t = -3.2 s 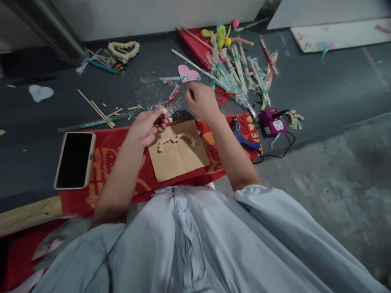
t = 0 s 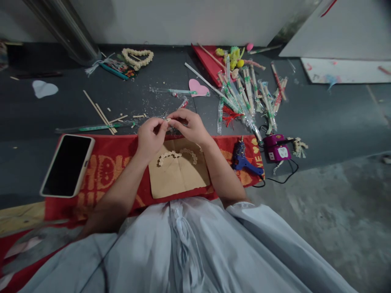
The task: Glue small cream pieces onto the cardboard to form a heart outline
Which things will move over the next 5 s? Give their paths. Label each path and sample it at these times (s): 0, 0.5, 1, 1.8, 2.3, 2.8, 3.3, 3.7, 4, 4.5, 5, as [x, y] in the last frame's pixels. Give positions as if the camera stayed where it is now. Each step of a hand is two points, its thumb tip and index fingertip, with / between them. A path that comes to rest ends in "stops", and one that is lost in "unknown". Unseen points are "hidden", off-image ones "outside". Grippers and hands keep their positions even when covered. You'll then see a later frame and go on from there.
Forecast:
small cream piece: [168, 120] [171, 121] [167, 121] [168, 122] [165, 120] [172, 122] [185, 152] [191, 174] [193, 170] [194, 166] [196, 167]
left hand: [167, 122]/[167, 128] [158, 120]/[159, 113] [167, 125]/[163, 115] [165, 123]/[158, 115] [166, 124]/[155, 112] [174, 127]/[161, 112] [182, 156]/[177, 141] [186, 174]/[187, 168] [187, 172]/[189, 165] [192, 171]/[190, 168] [194, 172]/[191, 167]
right hand: [169, 121]/[166, 121] [171, 120]/[166, 116] [171, 124]/[163, 117] [176, 119]/[175, 123] [200, 107]/[195, 104] [185, 116]/[184, 117] [185, 159]/[184, 152] [192, 177]/[191, 176] [195, 173]/[194, 173] [196, 168]/[195, 168] [201, 170]/[198, 170]

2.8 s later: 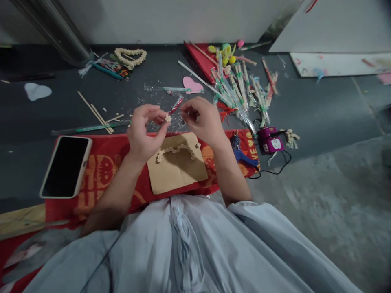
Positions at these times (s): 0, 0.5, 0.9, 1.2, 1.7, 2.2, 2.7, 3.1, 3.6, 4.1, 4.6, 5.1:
small cream piece: [168, 119] [182, 146] [189, 169] [191, 165] [192, 162] stops
left hand: [170, 123]/[157, 109] [179, 151]/[174, 136] [184, 170]/[185, 163] [186, 168]/[187, 161] [190, 167]/[188, 164] [192, 167]/[189, 163] [191, 165]/[189, 163] stops
right hand: [181, 112]/[179, 113] [182, 152]/[181, 147] [190, 171]/[190, 171] [193, 168]/[192, 168] [194, 163]/[193, 164] [199, 165]/[196, 165] [196, 162]/[193, 163] stops

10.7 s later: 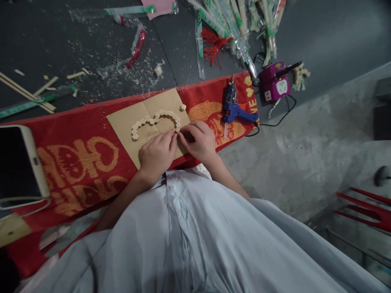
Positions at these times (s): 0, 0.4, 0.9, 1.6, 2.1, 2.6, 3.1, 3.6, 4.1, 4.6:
left hand: [175, 136]/[175, 130] [175, 136]/[175, 130] [173, 145]/[169, 153] [141, 157]/[141, 167] [141, 157]/[141, 167] [148, 156]/[148, 164] [173, 145]/[173, 135] [174, 145]/[174, 134] [172, 147]/[173, 139] [147, 154]/[149, 147]

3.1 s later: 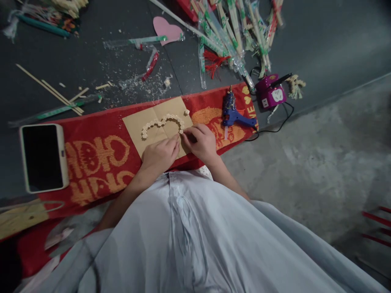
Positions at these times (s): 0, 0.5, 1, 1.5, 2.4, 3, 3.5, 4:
left hand: [178, 144]/[178, 137] [178, 144]/[179, 136] [177, 145]/[178, 139] [154, 151]/[156, 146] [127, 159]/[129, 152] [137, 155]/[138, 149] [138, 155]/[140, 149] [139, 156]/[141, 150]
right hand: [182, 134]/[183, 134] [182, 134]/[183, 134] [183, 134]/[183, 134] [187, 135]/[186, 135] [185, 116]/[172, 115] [200, 135]/[185, 133] [202, 146]/[184, 141] [199, 150]/[181, 146]

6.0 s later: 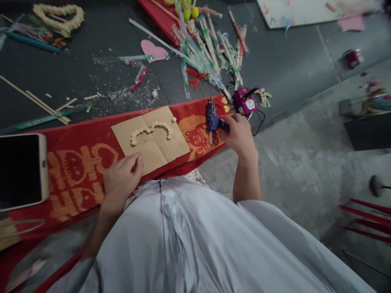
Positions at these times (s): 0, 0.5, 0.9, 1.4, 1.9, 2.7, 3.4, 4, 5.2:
blue hot glue gun: [214, 120] [224, 111] [241, 101] [212, 122] [202, 121] [201, 121] [201, 121] stops
left hand: [138, 159]/[141, 154] [146, 159]/[148, 154] [152, 157]/[154, 153] [165, 150]/[163, 147] [169, 145]/[166, 143] [170, 143]/[167, 140] [169, 143]/[167, 140] [171, 142]/[168, 142] [168, 142]/[168, 145]
right hand: [220, 130]/[218, 118] [224, 120]/[221, 111] [230, 114]/[226, 113] [204, 132]/[205, 135] [198, 131]/[194, 133] [198, 133]/[194, 135] stops

